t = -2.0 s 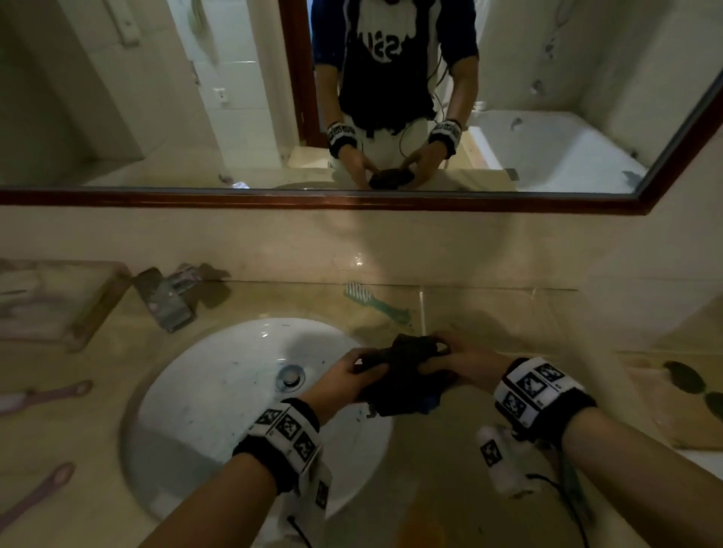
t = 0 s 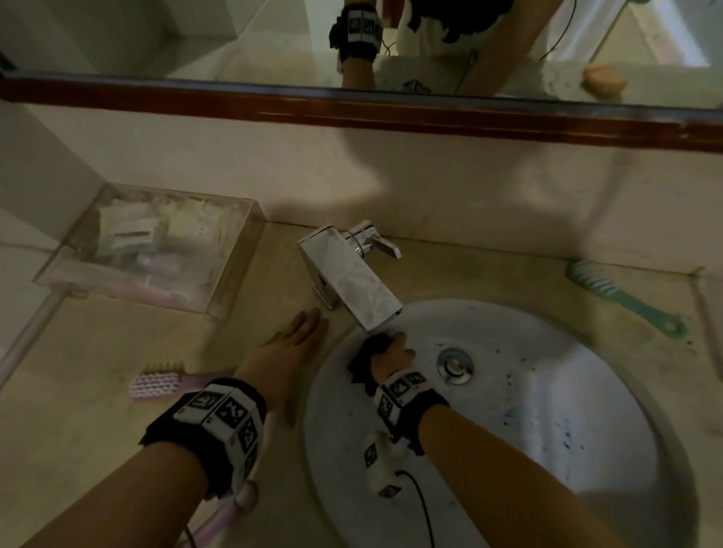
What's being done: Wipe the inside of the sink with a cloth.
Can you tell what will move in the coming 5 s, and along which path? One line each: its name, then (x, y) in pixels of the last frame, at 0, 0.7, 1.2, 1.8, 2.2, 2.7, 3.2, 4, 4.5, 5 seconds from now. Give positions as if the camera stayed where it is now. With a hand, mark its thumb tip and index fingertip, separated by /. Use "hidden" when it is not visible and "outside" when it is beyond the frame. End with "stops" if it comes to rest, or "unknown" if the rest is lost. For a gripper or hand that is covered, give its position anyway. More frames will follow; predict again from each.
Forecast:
black cloth: (368, 357) (316, 420) (325, 453) (330, 470) (355, 473) (350, 415) (403, 342) (425, 373) (391, 366) (362, 446)
left hand: (306, 421)/(322, 311) (312, 385)/(326, 308) (314, 390)/(327, 310) (310, 415)/(324, 311) (308, 423)/(324, 312) (306, 421)/(325, 312) (311, 408)/(325, 309) (416, 363)/(400, 364) (398, 361)/(382, 350) (375, 404)/(373, 386)
right hand: (379, 349)/(391, 338) (313, 397)/(326, 397) (312, 436)/(324, 427) (323, 451)/(323, 437) (343, 470)/(345, 442) (341, 413)/(350, 384) (405, 333)/(420, 329) (412, 392)/(423, 343) (587, 430)/(576, 385) (637, 491)/(643, 395)

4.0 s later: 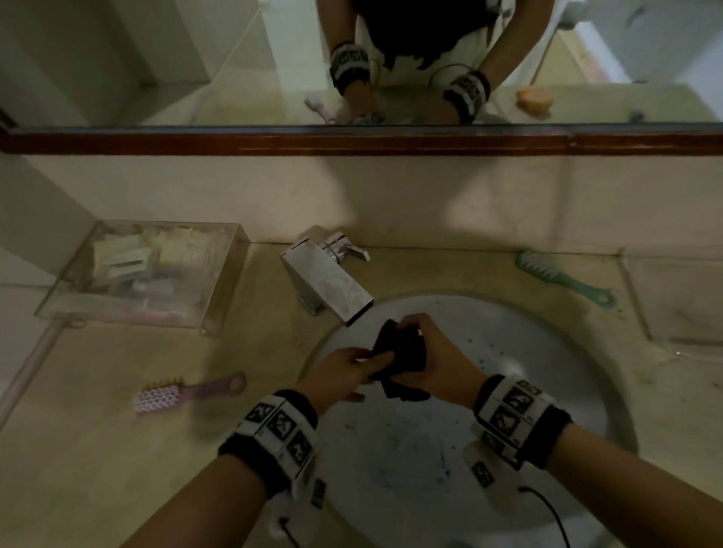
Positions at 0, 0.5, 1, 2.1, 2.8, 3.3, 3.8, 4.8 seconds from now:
black cloth: (401, 358) (373, 361) (354, 437) (372, 486) (374, 395) (393, 431) (393, 395) (402, 385)
left hand: (391, 350)/(380, 355) (379, 355)/(365, 348) (363, 398)/(360, 383) (383, 444)/(384, 430) (375, 401)/(370, 403) (394, 428)/(382, 417) (381, 397)/(380, 391) (399, 385)/(393, 391)
right hand: (391, 377)/(397, 333) (540, 390)/(529, 355) (590, 440)/(586, 358) (603, 459)/(585, 372) (606, 456)/(582, 375) (608, 460)/(581, 378) (608, 458)/(583, 376) (598, 437)/(574, 357)

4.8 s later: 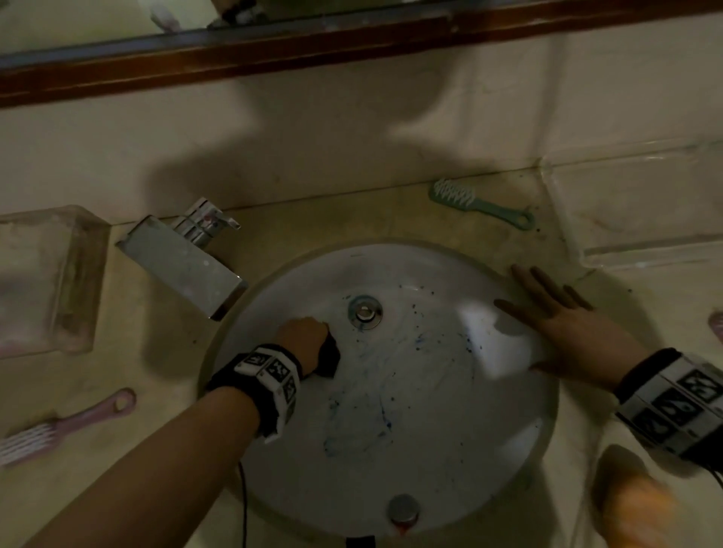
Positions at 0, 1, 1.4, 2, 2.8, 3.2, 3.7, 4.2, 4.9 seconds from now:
black cloth: (328, 354) (337, 326) (357, 320) (367, 339) (330, 369) (323, 417) (323, 479) (316, 440) (293, 422)
left hand: (324, 355)/(319, 361) (334, 329)/(332, 345) (343, 323)/(338, 325) (352, 342)/(350, 344) (322, 367)/(327, 347) (289, 398)/(293, 355) (209, 424)/(194, 326) (209, 439)/(194, 325) (205, 402)/(190, 322)
right hand: (520, 368)/(494, 291) (488, 316)/(461, 253) (488, 320)/(460, 259) (483, 312)/(461, 257) (330, 335)/(331, 330) (327, 398)/(303, 377) (308, 472)/(313, 463) (329, 441)/(321, 412) (277, 405)/(287, 383)

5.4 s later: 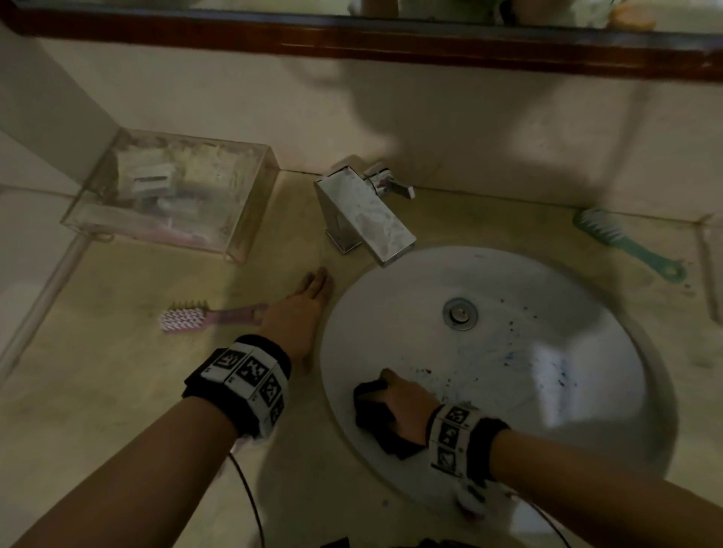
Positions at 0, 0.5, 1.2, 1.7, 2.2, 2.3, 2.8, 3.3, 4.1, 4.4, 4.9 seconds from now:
black cloth: (380, 420) (418, 362) (417, 342) (443, 437) (461, 468) (458, 440) (475, 463) (417, 457) (468, 327) (491, 333) (450, 298)
left hand: (317, 349)/(331, 268) (320, 353)/(329, 268) (315, 369)/(327, 271) (318, 352)/(331, 267) (318, 369)/(328, 271) (317, 367)/(330, 269) (318, 359)/(330, 269) (320, 364)/(328, 272) (360, 340)/(362, 289) (503, 353)/(492, 331) (454, 292)/(440, 292)
right hand: (371, 414)/(360, 396) (417, 355)/(417, 324) (418, 335)/(417, 305) (426, 423)/(411, 393) (456, 464)/(424, 433) (444, 421)/(426, 399) (478, 455)/(436, 425) (401, 458)/(397, 434) (459, 337)/(463, 303) (471, 356)/(480, 302) (650, 376)/(636, 297)

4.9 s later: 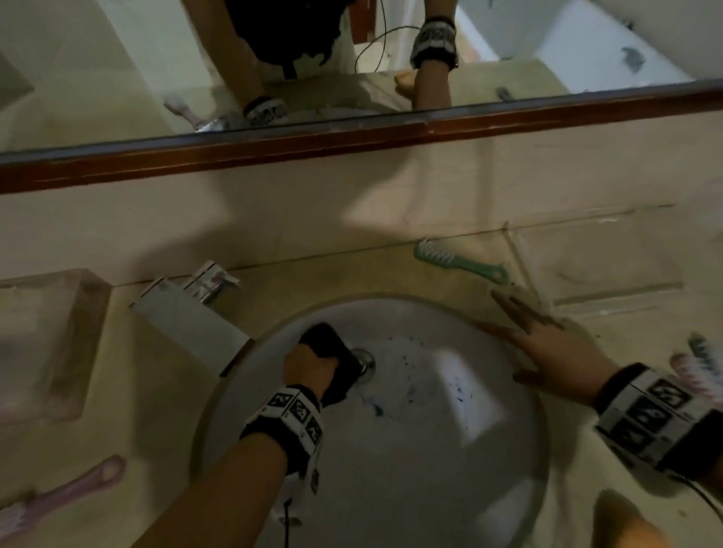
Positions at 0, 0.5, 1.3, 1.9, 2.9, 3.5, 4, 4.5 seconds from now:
black cloth: (334, 359) (402, 331) (375, 342) (410, 357) (473, 364) (475, 399) (433, 442) (444, 528)
left hand: (335, 354)/(324, 356) (404, 336)/(408, 353) (365, 328)/(369, 341) (401, 356)/(400, 377) (462, 433)/(467, 405) (468, 410)/(488, 400) (422, 444)/(434, 438) (417, 524)/(427, 514)
right hand: (507, 377)/(473, 311) (514, 397)/(481, 341) (507, 392)/(478, 342) (513, 392)/(482, 353) (518, 397)/(485, 362) (518, 394)/(490, 363) (518, 397)/(490, 365) (515, 399)/(492, 368)

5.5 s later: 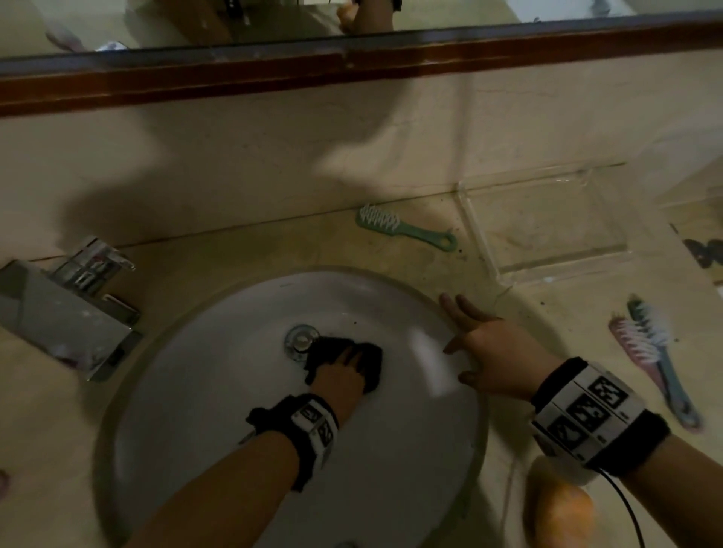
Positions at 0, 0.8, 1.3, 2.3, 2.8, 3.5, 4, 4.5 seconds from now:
black cloth: (347, 362) (350, 344) (385, 338) (321, 450) (314, 369) (301, 372) (279, 358) (360, 392)
left hand: (361, 373)/(366, 348) (347, 378)/(349, 358) (368, 372)/(374, 370) (336, 521)/(347, 407) (348, 384)/(334, 357) (301, 426)/(300, 398) (273, 386)/(271, 396) (362, 407)/(371, 371)

